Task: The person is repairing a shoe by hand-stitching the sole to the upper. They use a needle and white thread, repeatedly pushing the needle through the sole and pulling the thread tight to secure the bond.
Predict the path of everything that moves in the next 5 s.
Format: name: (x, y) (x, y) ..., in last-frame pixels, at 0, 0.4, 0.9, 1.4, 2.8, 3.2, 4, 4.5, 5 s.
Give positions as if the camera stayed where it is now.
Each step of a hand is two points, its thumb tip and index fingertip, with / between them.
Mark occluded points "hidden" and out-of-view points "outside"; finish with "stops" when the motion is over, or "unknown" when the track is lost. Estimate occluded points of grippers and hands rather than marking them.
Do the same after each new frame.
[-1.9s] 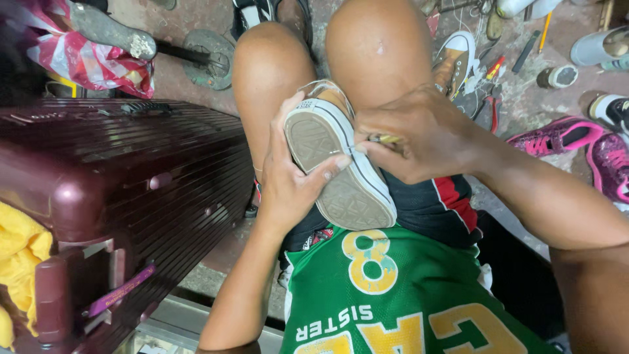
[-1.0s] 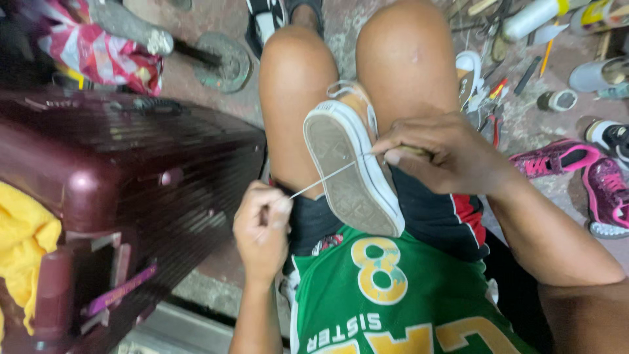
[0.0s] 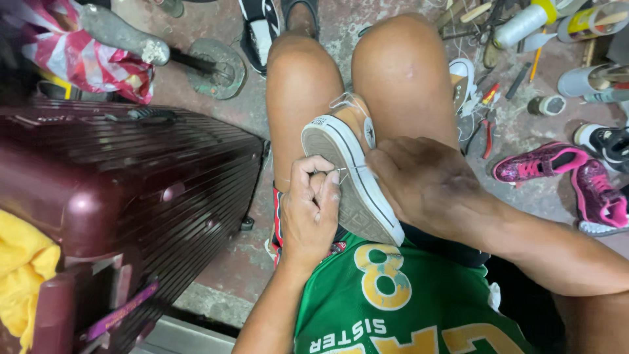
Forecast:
tan canvas sneaker with white sole edge: (354, 175) (352, 169) (355, 168) (366, 170) (350, 176) (366, 184) (349, 177) (346, 171) (350, 168)
stitching awl with yellowish handle: (369, 167) (383, 153) (440, 162) (419, 181) (374, 175) (380, 176) (389, 177) (370, 170) (378, 171)
white thread: (342, 174) (351, 168) (390, 165) (364, 175) hidden (388, 106) (333, 184) (331, 174) (307, 176)
left hand: (332, 177)/(325, 168) (348, 172)/(330, 159) (383, 186)/(344, 153) (342, 181)/(341, 173) (380, 206)/(354, 147) (401, 209)/(344, 142) (320, 206)/(309, 194) (324, 186)/(306, 187) (252, 182)/(246, 195)
right hand: (378, 176)/(378, 166) (362, 169)/(399, 149) (420, 172)/(460, 162) (400, 195)/(389, 164) (362, 177)/(364, 164) (357, 157)/(345, 140) (362, 210)/(360, 153) (341, 188)/(347, 148) (344, 188)/(350, 148)

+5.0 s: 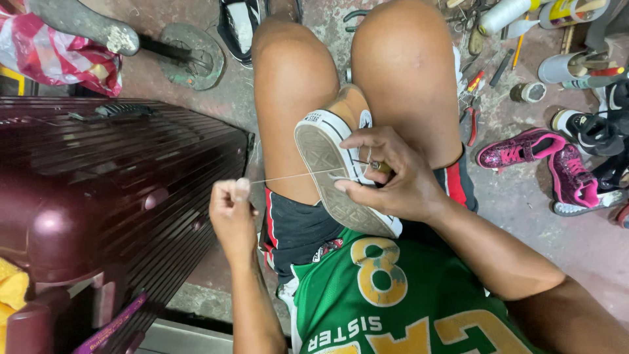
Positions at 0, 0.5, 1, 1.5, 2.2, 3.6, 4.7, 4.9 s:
stitching awl with yellowish handle: (375, 169) (403, 162) (368, 169) (378, 162) (379, 172) (397, 165) (397, 174) (397, 176)
white thread: (300, 175) (323, 181) (317, 165) (322, 173) (338, 171) (348, 169) (325, 166) (386, 81)
left hand: (240, 182)/(234, 195) (332, 187)/(307, 179) (300, 157)/(288, 188) (273, 176)/(290, 180) (313, 174)/(306, 156) (338, 172)/(307, 174) (260, 151)/(217, 125) (340, 171)/(303, 114)
right hand: (340, 188)/(346, 146) (392, 174)/(387, 141) (360, 172)/(360, 162) (377, 166)/(370, 123) (379, 183)/(387, 169) (388, 178)/(391, 169) (451, 136)/(427, 124) (386, 177)/(372, 159)

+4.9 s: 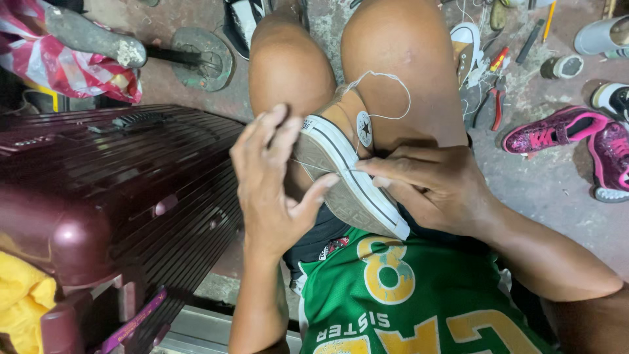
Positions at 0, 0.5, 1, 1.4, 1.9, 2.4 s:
tan canvas sneaker with white sole edge: (351, 167) (348, 168) (347, 166) (342, 173) (345, 181) (348, 179)
stitching awl with yellowish handle: (391, 178) (379, 178) (367, 159) (359, 156) (392, 150) (396, 148)
left hand: (333, 174)/(288, 122) (339, 174)/(301, 121) (342, 169)/(306, 118) (342, 170)/(301, 117) (337, 181)/(298, 128) (336, 179)/(298, 130)
right hand: (381, 178)/(364, 162) (380, 180)/(358, 160) (399, 196)/(363, 153) (377, 178)/(353, 159) (367, 164)/(359, 156) (384, 169)/(356, 161)

